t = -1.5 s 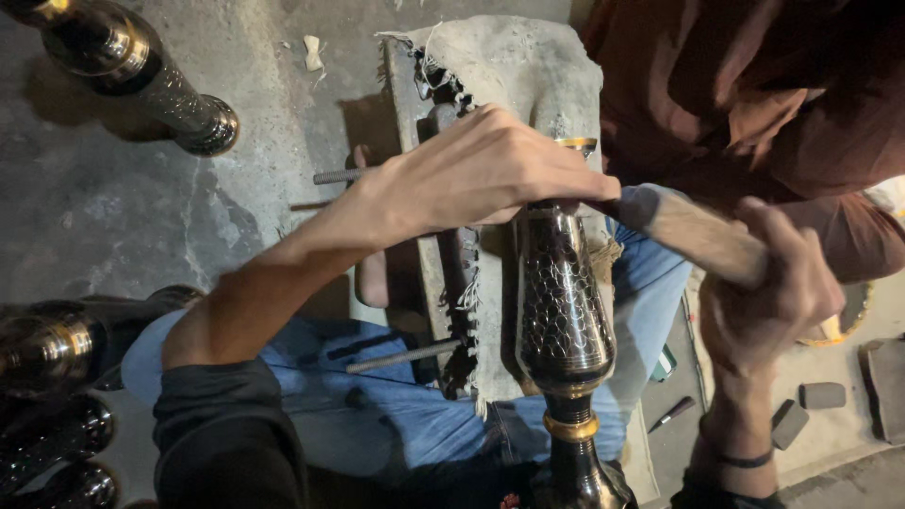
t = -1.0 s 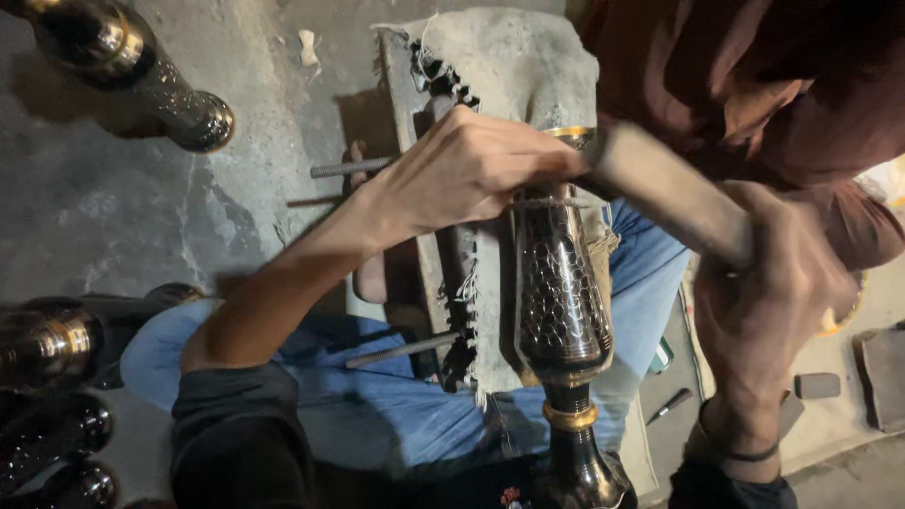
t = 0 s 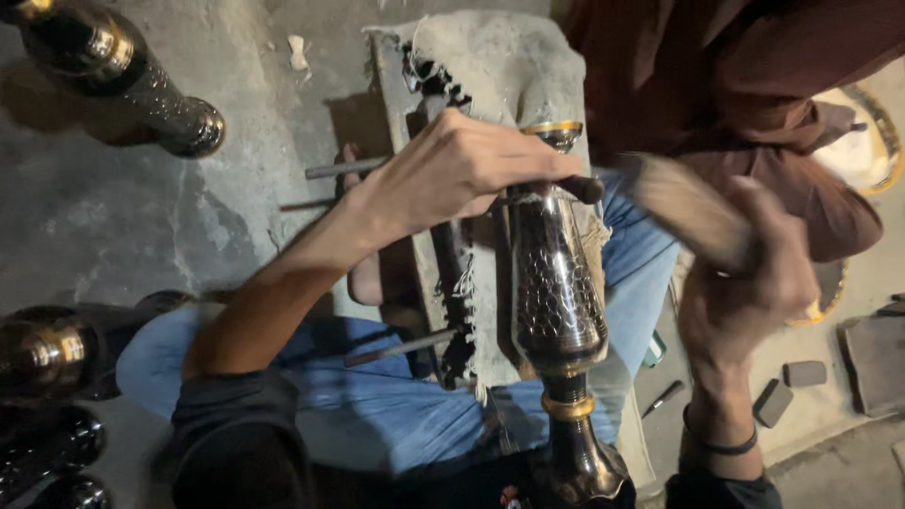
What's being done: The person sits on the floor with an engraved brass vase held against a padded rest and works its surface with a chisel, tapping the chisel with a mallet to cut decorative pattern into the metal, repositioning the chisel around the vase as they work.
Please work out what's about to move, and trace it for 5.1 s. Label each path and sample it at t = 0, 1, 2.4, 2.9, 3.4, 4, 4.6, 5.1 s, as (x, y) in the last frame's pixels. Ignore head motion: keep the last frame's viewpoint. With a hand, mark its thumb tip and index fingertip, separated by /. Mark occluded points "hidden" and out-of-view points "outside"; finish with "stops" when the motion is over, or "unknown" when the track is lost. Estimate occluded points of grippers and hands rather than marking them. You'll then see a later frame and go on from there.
red-handled metal chisel: (566, 184) (486, 158) (580, 108) (593, 128) (593, 138) (595, 124) (608, 127) (609, 126)
wooden stick mallet: (693, 215) (646, 229) (658, 206) (660, 137) (686, 134) (626, 174) (725, 151) (688, 121)
left hand: (533, 173)/(573, 172) (498, 144)/(510, 140) (570, 138)/(598, 86) (551, 143)/(610, 101) (561, 144)/(591, 132) (564, 137)/(603, 111) (574, 135)/(610, 108) (567, 135)/(595, 116)
right hand: (718, 246)/(731, 217) (662, 273)/(678, 237) (603, 247)/(621, 220) (648, 189)/(706, 137) (604, 199)/(664, 145) (591, 220)/(629, 169) (639, 195)/(721, 140) (667, 176)/(749, 103)

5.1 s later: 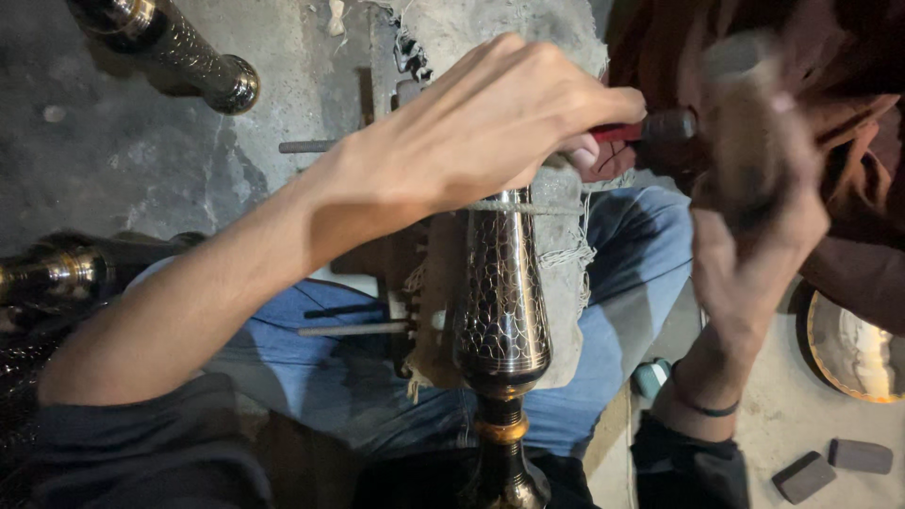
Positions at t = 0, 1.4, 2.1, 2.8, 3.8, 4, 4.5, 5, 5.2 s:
red-handled metal chisel: (622, 131) (631, 131) (584, 122) (597, 116) (612, 136) (601, 142) (563, 108) (580, 118) (601, 128)
wooden stick mallet: (744, 134) (811, 133) (810, 90) (832, 104) (735, 116) (717, 119) (677, 30) (783, 73) (826, 97)
left hand: (572, 137)/(608, 118) (605, 151)/(625, 116) (553, 138)/(581, 109) (560, 133)/(590, 93) (581, 136)/(634, 111) (574, 148)/(614, 121) (538, 134)/(563, 104) (550, 134)/(586, 100) (566, 141)/(607, 119)
right hand: (708, 196)/(825, 123) (711, 210)/(831, 163) (741, 161)/(849, 70) (734, 174)/(818, 97) (728, 189)/(855, 131) (732, 181)/(863, 148) (735, 102)/outside (751, 146)/(809, 58) (748, 162)/(826, 63)

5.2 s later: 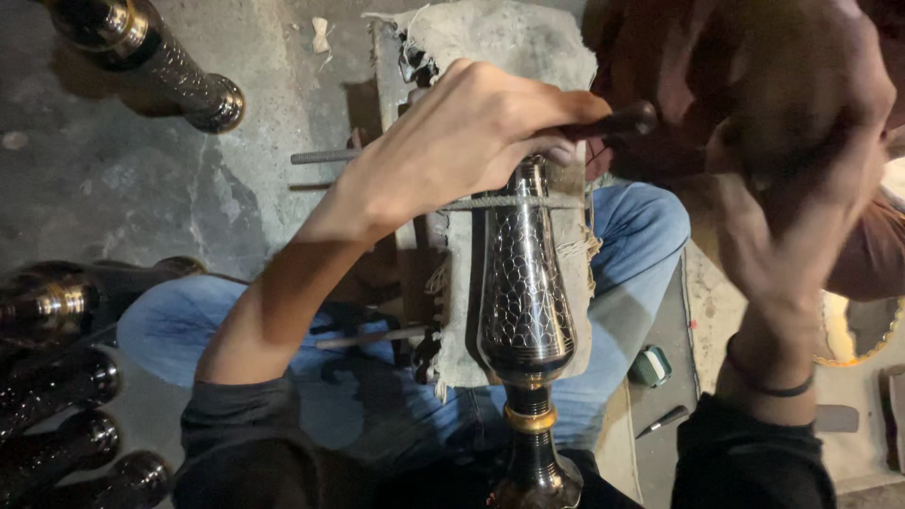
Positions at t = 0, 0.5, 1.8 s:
red-handled metal chisel: (597, 127) (591, 114) (541, 102)
wooden stick mallet: (789, 92) (769, 101) (643, 36)
left hand: (563, 141)/(602, 119) (559, 135)/(596, 92) (534, 132)/(552, 94)
right hand: (726, 153)/(788, 62) (716, 183)/(837, 120) (698, 117)/outside

